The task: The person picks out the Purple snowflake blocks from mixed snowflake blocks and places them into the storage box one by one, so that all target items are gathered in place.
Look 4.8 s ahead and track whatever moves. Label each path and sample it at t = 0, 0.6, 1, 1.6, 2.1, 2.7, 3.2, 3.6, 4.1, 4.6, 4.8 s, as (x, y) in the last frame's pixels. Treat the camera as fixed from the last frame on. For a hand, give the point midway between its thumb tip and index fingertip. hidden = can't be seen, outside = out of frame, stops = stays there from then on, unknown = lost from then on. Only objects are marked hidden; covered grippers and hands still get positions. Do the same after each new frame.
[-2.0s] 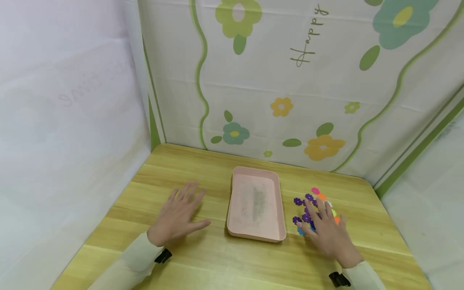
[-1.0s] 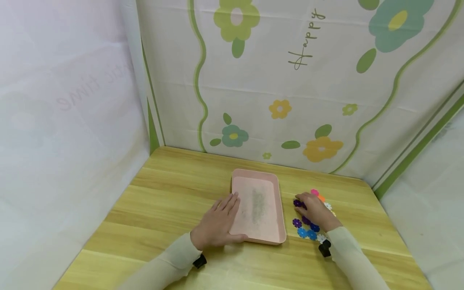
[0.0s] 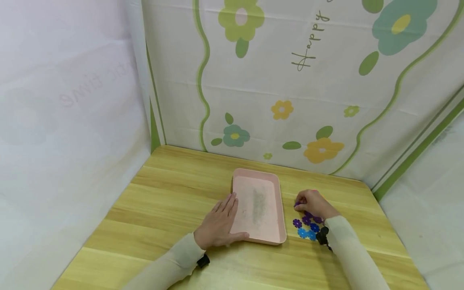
purple snowflake block: (297, 205) (287, 191) (262, 183) (244, 180) stops
right hand: (296, 208) (290, 192) (267, 184) (249, 181) (246, 182) (267, 189) (294, 213) (299, 225) (296, 225) stops

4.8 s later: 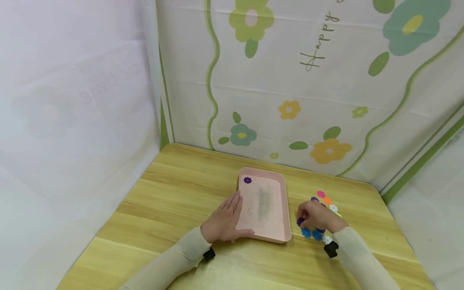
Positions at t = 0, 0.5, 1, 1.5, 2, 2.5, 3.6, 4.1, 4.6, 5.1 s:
purple snowflake block: (300, 222) (298, 209) (284, 190) (260, 184) (249, 188) stops
right hand: (300, 226) (301, 208) (289, 188) (264, 183) (253, 187) (251, 188) (309, 193) (321, 202) (316, 202) (316, 202)

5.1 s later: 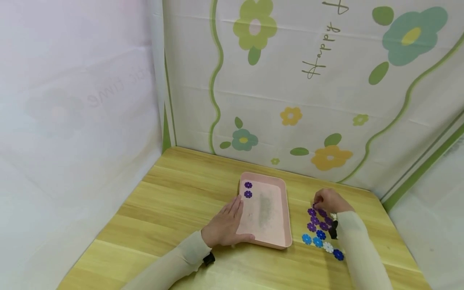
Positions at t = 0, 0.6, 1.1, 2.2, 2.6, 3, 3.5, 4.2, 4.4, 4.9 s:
purple snowflake block: (315, 206) (313, 201) (292, 193) (248, 200) stops
right hand: (317, 208) (315, 202) (294, 194) (250, 199) (249, 201) (260, 200) (286, 207) (310, 228) stops

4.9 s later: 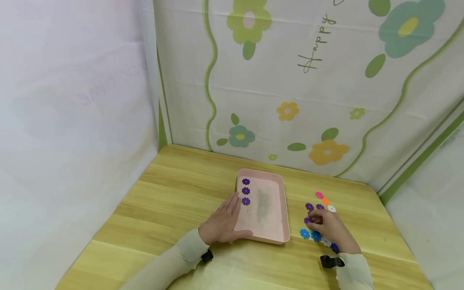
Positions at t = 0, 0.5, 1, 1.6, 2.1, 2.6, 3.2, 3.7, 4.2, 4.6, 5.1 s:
purple snowflake block: (308, 221) (308, 221) (304, 216) (274, 210) (248, 210) (245, 212) stops
right hand: (310, 224) (309, 226) (309, 217) (279, 211) (252, 210) (249, 213) (263, 211) (299, 207) (309, 208) stops

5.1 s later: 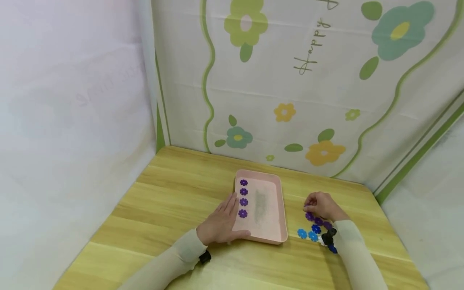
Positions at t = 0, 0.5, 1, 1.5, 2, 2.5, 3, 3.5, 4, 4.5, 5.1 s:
purple snowflake block: (307, 208) (310, 211) (301, 208) (283, 205) (256, 212) (244, 221) (241, 225) stops
right hand: (306, 210) (312, 212) (307, 210) (288, 206) (262, 213) (249, 222) (247, 225) (253, 219) (282, 206) (310, 204) (319, 208)

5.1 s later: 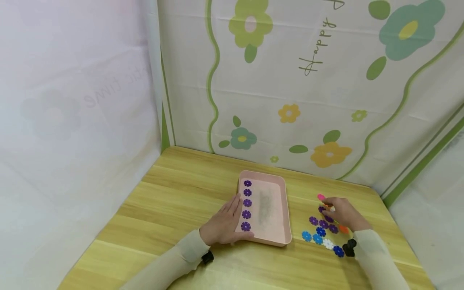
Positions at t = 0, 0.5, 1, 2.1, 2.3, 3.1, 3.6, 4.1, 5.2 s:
purple snowflake block: (322, 209) (322, 209) (322, 209) (275, 187) (271, 184) (268, 187) stops
right hand: (324, 210) (323, 212) (322, 211) (276, 187) (271, 184) (270, 184) (291, 186) (313, 211) (314, 223)

